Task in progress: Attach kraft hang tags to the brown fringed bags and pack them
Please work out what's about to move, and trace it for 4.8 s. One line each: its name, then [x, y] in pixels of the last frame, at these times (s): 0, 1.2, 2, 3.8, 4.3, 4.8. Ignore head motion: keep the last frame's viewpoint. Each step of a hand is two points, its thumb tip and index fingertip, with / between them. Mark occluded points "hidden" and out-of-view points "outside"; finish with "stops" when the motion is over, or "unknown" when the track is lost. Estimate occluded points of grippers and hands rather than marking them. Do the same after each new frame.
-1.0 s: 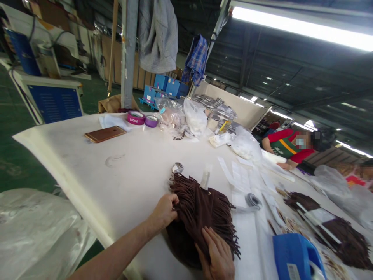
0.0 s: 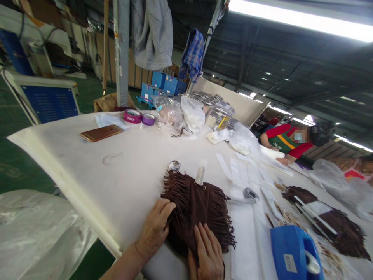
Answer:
left hand: [161, 219]/[175, 209] [169, 214]/[172, 221] [146, 216]/[153, 220] outside unknown
right hand: [194, 248]/[197, 227] [195, 249]/[196, 227] [186, 247]/[188, 225] unknown

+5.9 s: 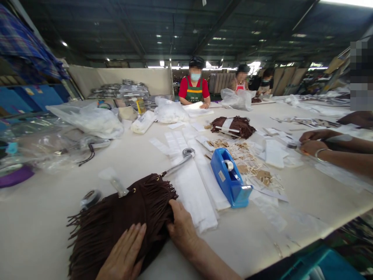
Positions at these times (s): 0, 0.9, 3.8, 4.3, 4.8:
brown fringed bag: [124, 227] [125, 230] hidden hidden [140, 217]
left hand: [137, 249]/[144, 231] [159, 250]/[158, 235] unknown
right hand: [171, 219]/[166, 205] [116, 232]/[107, 229] unknown

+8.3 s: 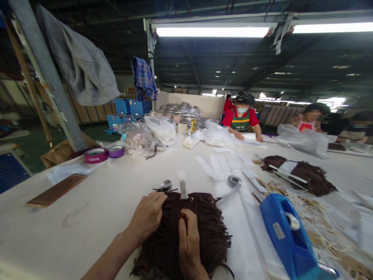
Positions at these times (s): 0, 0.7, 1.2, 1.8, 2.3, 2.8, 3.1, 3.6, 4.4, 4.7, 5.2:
left hand: [156, 208]/[165, 200] [162, 198]/[172, 193] [131, 200]/[134, 203] [129, 227]/[121, 234] [146, 232]/[138, 239] [159, 270]/[148, 270] [135, 253]/[133, 248] [121, 266]/[117, 279] [151, 277]/[161, 279] [162, 229]/[164, 228] unknown
right hand: [184, 221]/[181, 213] [182, 223]/[178, 216] [181, 223]/[177, 218] [181, 223]/[176, 218] [182, 222]/[176, 218] [181, 223]/[175, 219] [180, 222]/[174, 219] [179, 223]/[173, 221] [179, 223]/[173, 221] [181, 222]/[175, 219] [191, 203]/[194, 194]

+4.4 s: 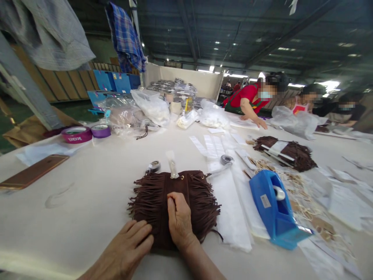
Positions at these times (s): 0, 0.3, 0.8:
left hand: [144, 248]/[155, 247] [153, 206]/[156, 205] unknown
right hand: [172, 199]/[166, 198] [174, 198]/[167, 196] [184, 181]/[187, 172]

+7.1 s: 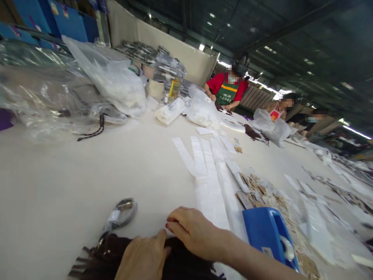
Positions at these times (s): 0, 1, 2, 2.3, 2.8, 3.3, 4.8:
brown fringed bag: [152, 264] outside outside outside outside [157, 262] hidden
right hand: [168, 227]/[165, 230] [206, 252]/[203, 251] [220, 251]/[213, 250] [202, 244]/[192, 238] [211, 243]/[206, 248] [213, 215]/[205, 214] unknown

